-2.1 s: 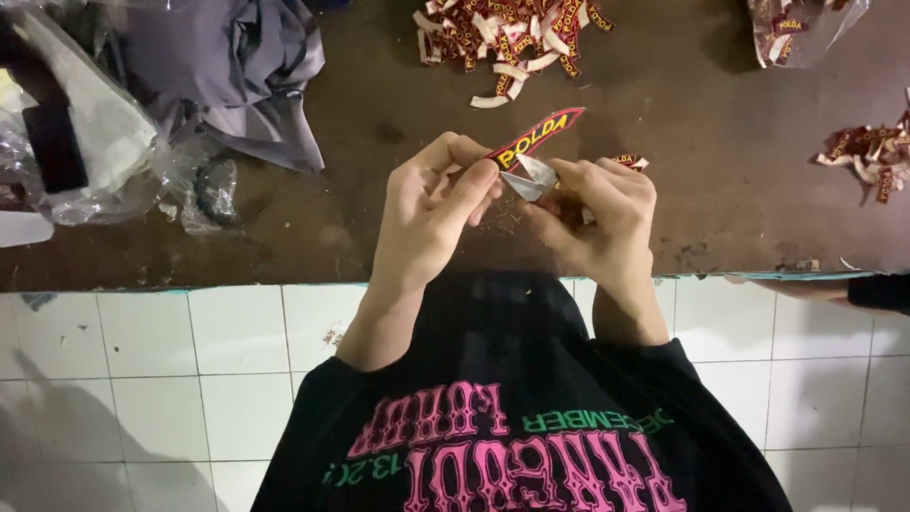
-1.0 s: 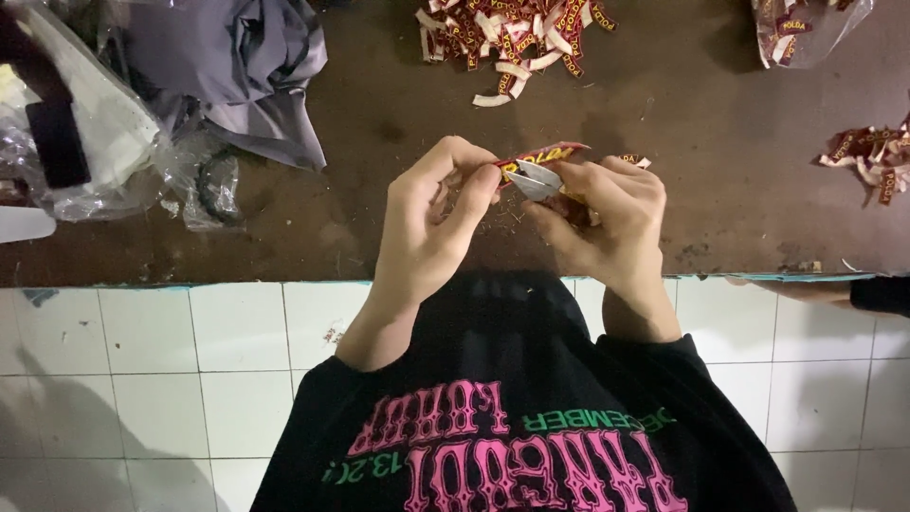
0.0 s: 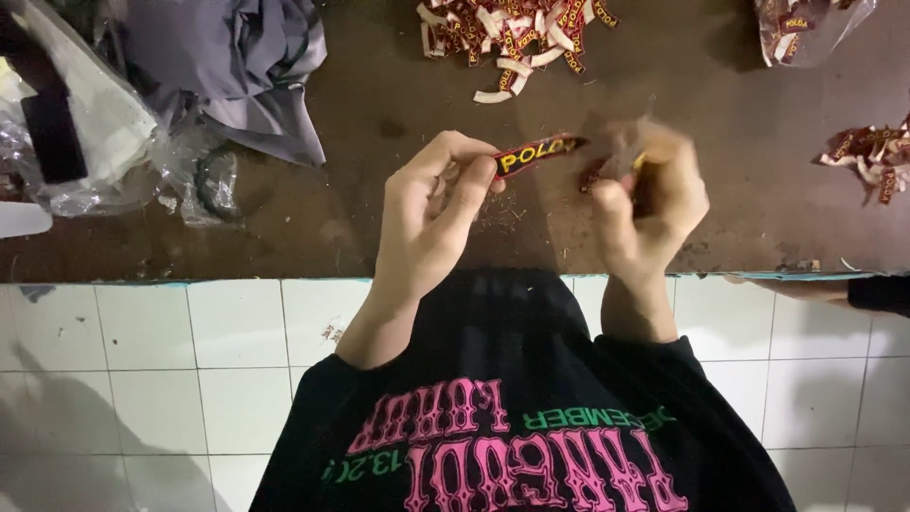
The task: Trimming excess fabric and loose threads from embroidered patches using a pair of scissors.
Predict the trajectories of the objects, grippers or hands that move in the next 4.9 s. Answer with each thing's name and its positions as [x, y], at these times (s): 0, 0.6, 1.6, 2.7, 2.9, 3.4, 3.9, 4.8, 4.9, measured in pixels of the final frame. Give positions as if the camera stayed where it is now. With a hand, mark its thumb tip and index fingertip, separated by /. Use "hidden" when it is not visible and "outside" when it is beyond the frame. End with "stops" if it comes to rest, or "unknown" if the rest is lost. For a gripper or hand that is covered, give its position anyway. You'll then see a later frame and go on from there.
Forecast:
metal thread snips: [623, 156] [634, 158] [560, 188] [539, 181] [542, 181] [543, 184] [609, 183] [562, 191] [588, 197]
red-bordered POLDA patch: [536, 152] [547, 171] [547, 138] [540, 138] [546, 139] [542, 148] [543, 146] [543, 154] [552, 162]
left hand: [488, 165]/[506, 164] [461, 150]/[512, 150] [502, 164]/[518, 151] [496, 166]/[506, 164] [502, 167]/[515, 163] [491, 170]/[505, 168] [490, 175]/[505, 163] [519, 195]/[529, 187] [514, 196]/[523, 186]
right hand: [602, 170]/[610, 150] [582, 162]/[578, 171] [536, 201]/[564, 172] [525, 192]/[532, 170] [530, 194]/[537, 170] [529, 197]/[537, 173] [579, 191]/[596, 169] [562, 172]/[555, 180] [565, 171]/[562, 182]

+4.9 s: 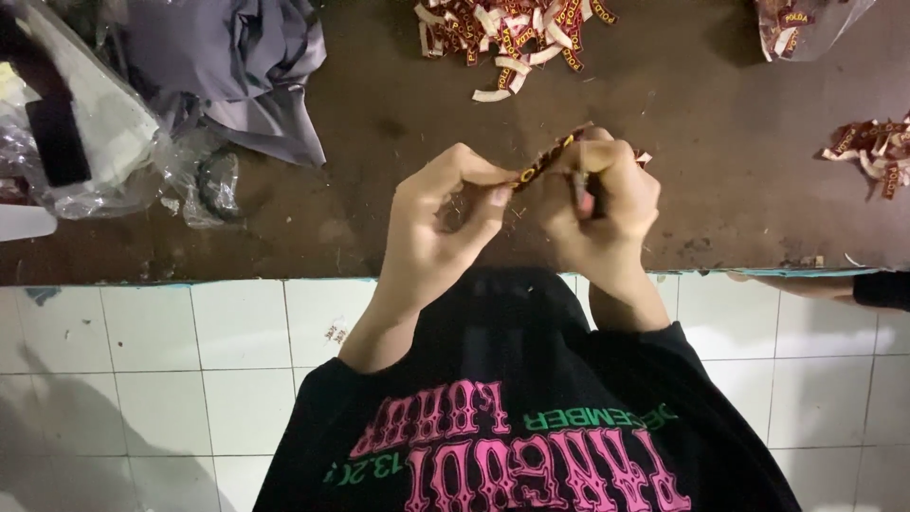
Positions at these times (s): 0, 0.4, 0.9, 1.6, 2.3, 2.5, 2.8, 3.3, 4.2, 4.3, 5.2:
metal thread snips: [583, 191] [547, 196] [645, 155] [607, 170] [582, 196] [568, 196] [557, 191] [561, 193] [561, 190] [561, 190] [544, 180]
red-bordered POLDA patch: [546, 156] [547, 149] [546, 166] [534, 181] [538, 144] [546, 150] [552, 153] [556, 147] [558, 134] [558, 133] [546, 129]
left hand: [507, 190]/[516, 180] [501, 182]/[512, 173] [512, 185]/[525, 170] [528, 162]/[523, 184] [506, 152]/[521, 147] [514, 160]/[531, 152] [515, 164]/[530, 159] [522, 168]/[536, 155] [533, 172]/[546, 142] [532, 173]/[547, 144] [531, 167]/[540, 154]
right hand: [559, 166]/[556, 177] [525, 205]/[552, 189] [579, 147]/[575, 145] [566, 165]/[562, 199] [550, 199]/[585, 182] [538, 198]/[572, 180] [531, 201]/[561, 181] [535, 199]/[559, 185] [533, 203]/[562, 186] [531, 204]/[563, 187] [534, 194]/[542, 183]

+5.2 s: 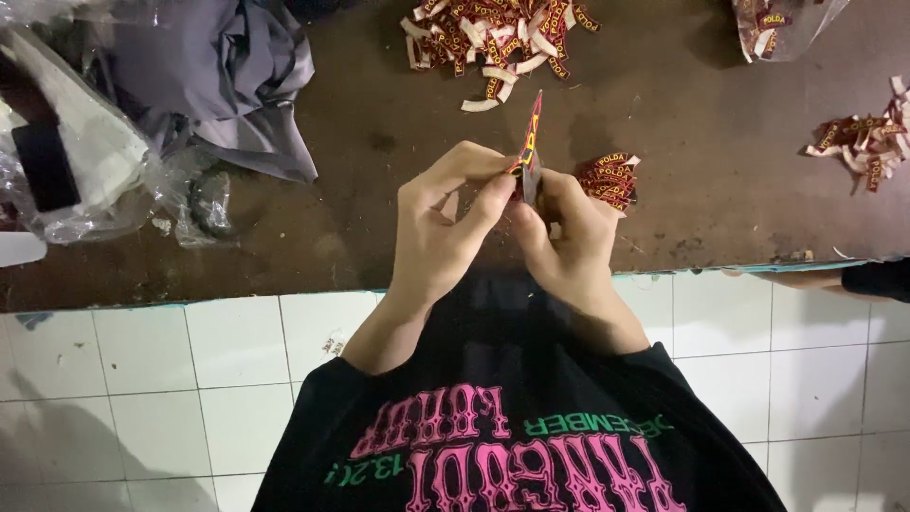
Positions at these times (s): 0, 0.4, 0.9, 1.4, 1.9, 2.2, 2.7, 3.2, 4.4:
metal thread snips: [532, 188] [538, 187] [538, 189] [618, 173] [610, 176] [615, 178] [611, 177] [590, 190] [661, 180]
red-bordered POLDA patch: [530, 139] [531, 142] [530, 147] [526, 185] [535, 189] [529, 190] [530, 167] [535, 200] [562, 178]
left hand: [517, 177]/[526, 164] [505, 167]/[514, 154] [500, 169]/[510, 161] [543, 201]/[541, 176] [531, 189]/[532, 199] [511, 173]/[523, 201] [510, 175]/[532, 164] [521, 192]/[537, 219] [455, 163]/[517, 160]
right hand: [522, 202]/[529, 191] [518, 193]/[528, 181] [516, 196]/[532, 179] [556, 164]/[556, 168] [566, 162]/[564, 204] [560, 166]/[567, 200] [568, 183]/[605, 160] [536, 158]/[545, 186] [608, 172]/[604, 196]

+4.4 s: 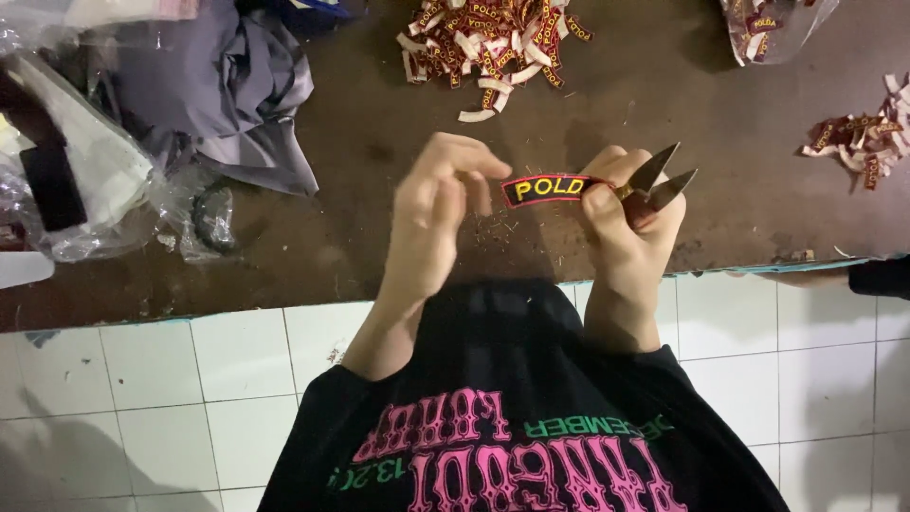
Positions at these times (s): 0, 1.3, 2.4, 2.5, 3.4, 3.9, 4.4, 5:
metal thread snips: [648, 188] [700, 159] hidden hidden [600, 186] [611, 213] [624, 247] [555, 265]
red-bordered POLDA patch: [552, 188] [641, 143] hidden hidden hidden hidden hidden hidden
red-bordered POLDA patch: hidden hidden hidden hidden [550, 166] [582, 289] [542, 232] [511, 216]
left hand: [445, 177]/[507, 172] [418, 131]/[428, 144] [469, 215]/[476, 229] [468, 209]/[475, 216] [579, 445]/[604, 400] [549, 269]/[546, 284] [512, 243]/[526, 231] [510, 226]/[522, 215]
right hand: [596, 181]/[594, 205] [664, 156]/[667, 179] [542, 93]/[565, 84] [547, 98]/[563, 100] [552, 198]/[552, 178] [540, 266]/[555, 271] [577, 215]/[587, 210] [556, 208]/[528, 208]

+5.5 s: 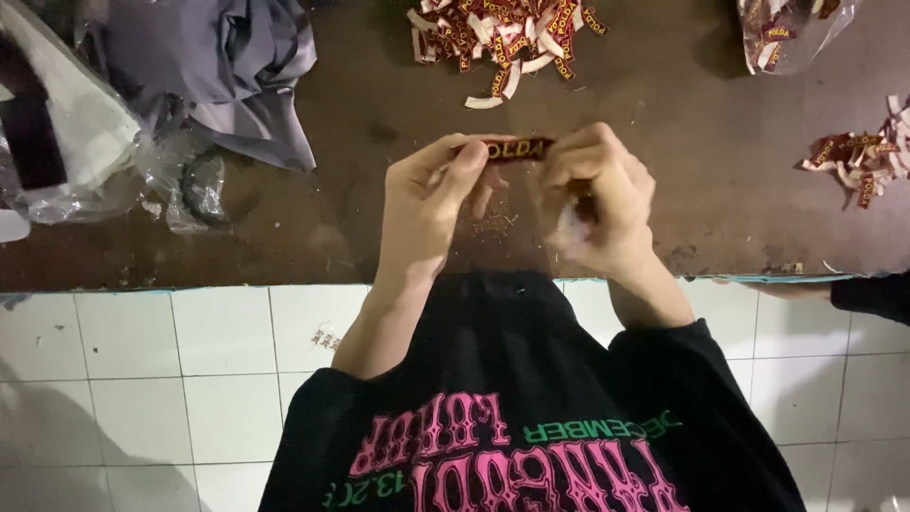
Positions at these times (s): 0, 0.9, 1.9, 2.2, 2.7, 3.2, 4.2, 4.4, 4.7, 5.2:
metal thread snips: [574, 225] [525, 211] [566, 187] [555, 186] [588, 184] [565, 188] [543, 178] [550, 177] [551, 185] [548, 189]
red-bordered POLDA patch: [509, 148] [515, 152] [535, 156] [536, 157] [535, 154] [534, 149] [545, 135] [535, 129] [542, 134] [541, 148]
left hand: [480, 148]/[507, 147] [512, 160]/[522, 153] [505, 158]/[529, 148] [509, 163]/[532, 150] [498, 163]/[528, 149] [499, 164]/[529, 135] [509, 170]/[525, 175] [505, 179]/[529, 164] [495, 174]/[507, 149] [494, 178]/[511, 176]
right hand: [549, 167]/[543, 186] [531, 177]/[530, 150] [542, 195]/[563, 193] [539, 199]/[554, 187] [567, 198]/[588, 188] [539, 198]/[567, 184] [525, 196]/[550, 174] [534, 190]/[547, 176] [533, 204]/[557, 175] [533, 214]/[559, 186]

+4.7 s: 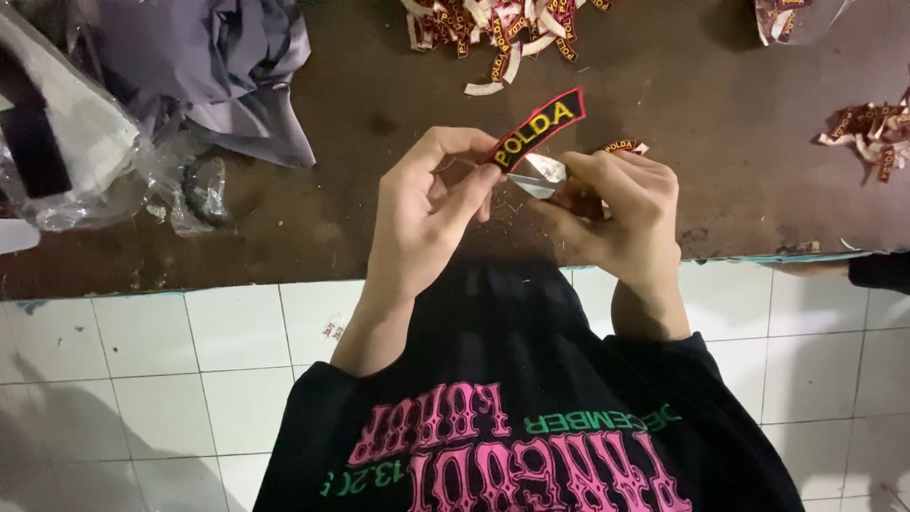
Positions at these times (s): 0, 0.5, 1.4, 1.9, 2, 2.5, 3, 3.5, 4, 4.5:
red-bordered POLDA patch: [536, 128] [536, 143] [519, 118] [525, 127] [530, 130] [527, 140] [529, 143] [532, 146] [518, 145] [529, 148]
left hand: [489, 171]/[501, 145] [488, 177]/[505, 173] [501, 178]/[510, 162] [490, 177]/[496, 161] [490, 176]/[497, 159] [482, 173]/[489, 157] [483, 175]/[488, 162] stops
right hand: [531, 199]/[554, 169] [531, 210]/[557, 181] [541, 196]/[558, 180] [537, 199]/[555, 179] [535, 197]/[556, 177] [529, 198]/[551, 186] [529, 197]/[551, 185] [522, 206]/[552, 179] [521, 198]/[534, 176] [524, 200]/[543, 181]

